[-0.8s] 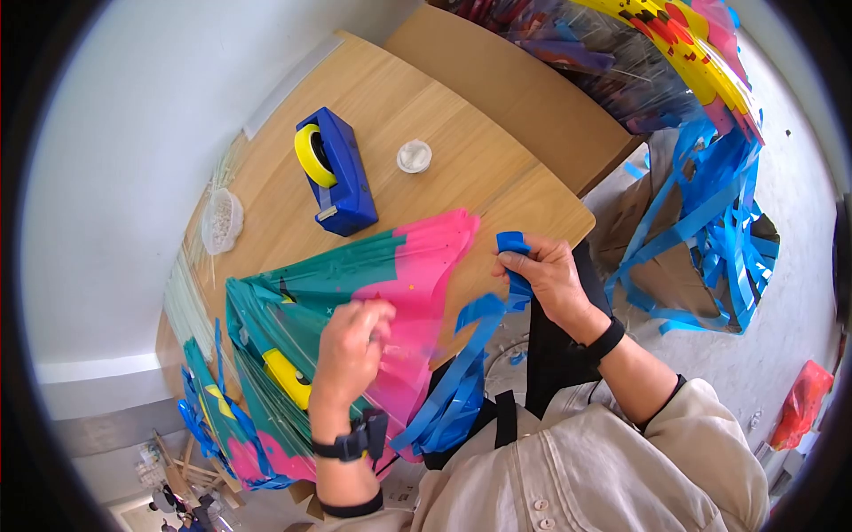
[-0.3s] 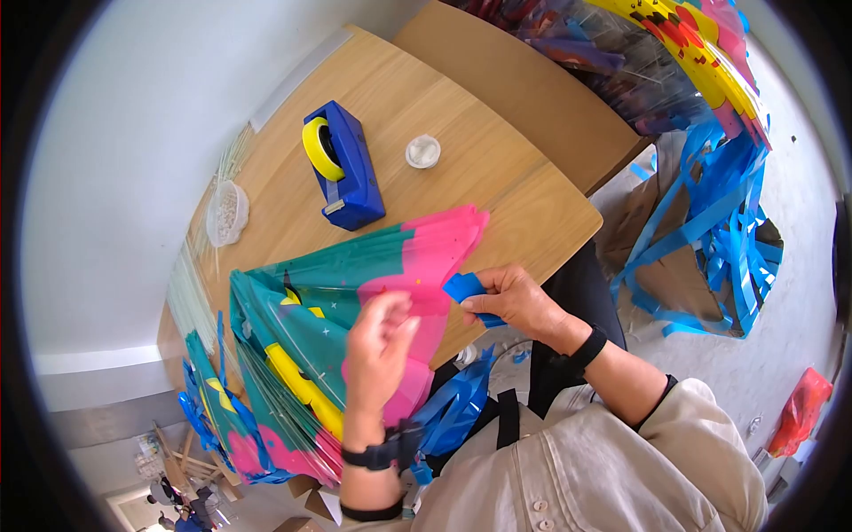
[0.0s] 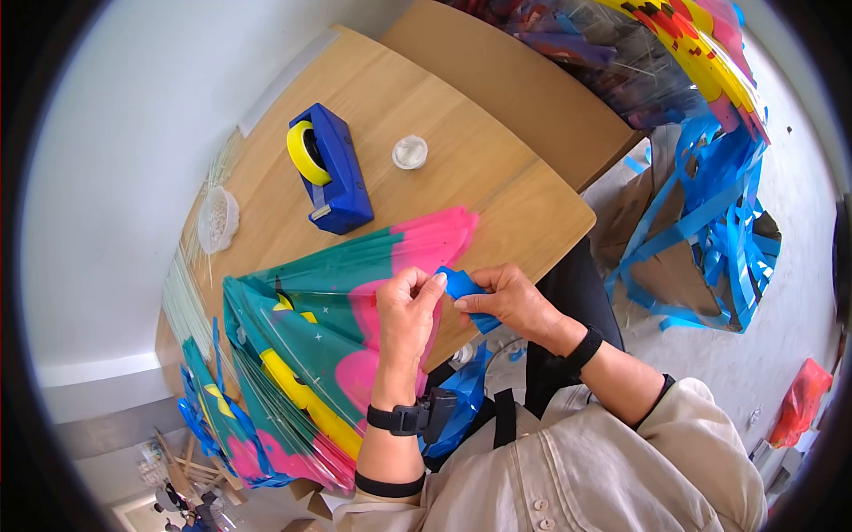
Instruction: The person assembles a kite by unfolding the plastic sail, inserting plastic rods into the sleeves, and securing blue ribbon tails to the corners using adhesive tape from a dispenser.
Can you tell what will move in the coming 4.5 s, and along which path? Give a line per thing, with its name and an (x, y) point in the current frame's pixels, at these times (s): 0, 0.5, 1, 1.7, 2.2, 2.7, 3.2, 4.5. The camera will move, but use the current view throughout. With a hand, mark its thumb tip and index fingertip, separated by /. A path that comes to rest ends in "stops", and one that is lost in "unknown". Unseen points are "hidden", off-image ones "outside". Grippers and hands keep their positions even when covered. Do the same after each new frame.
folded blue ribbon tail: (467, 294) (479, 270) (481, 269) (479, 279) (484, 273) (477, 278) (469, 286) (452, 259)
left hand: (439, 279)/(438, 291) (403, 205)/(406, 167) (449, 231)/(448, 246) (469, 267)/(453, 286) (455, 270)/(447, 288) (455, 277)/(448, 290) (439, 281)/(436, 285) (427, 278)/(432, 249)
right hand: (456, 302)/(455, 307) (475, 269)/(473, 283) (474, 265)/(470, 279) (483, 275)/(470, 288) (487, 266)/(474, 280) (480, 276)/(469, 286) (476, 287)/(462, 276) (472, 271)/(463, 263)

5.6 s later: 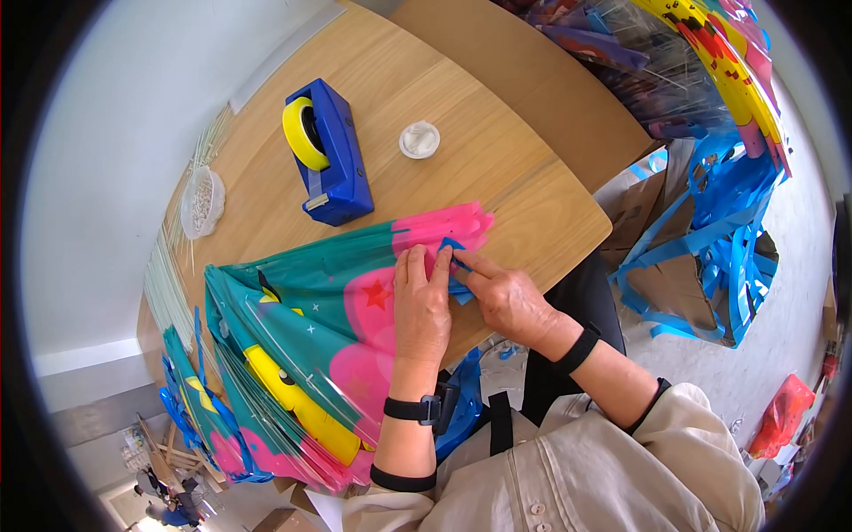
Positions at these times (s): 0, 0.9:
left hand: (438, 283)/(443, 249) (295, 202)/(284, 190)

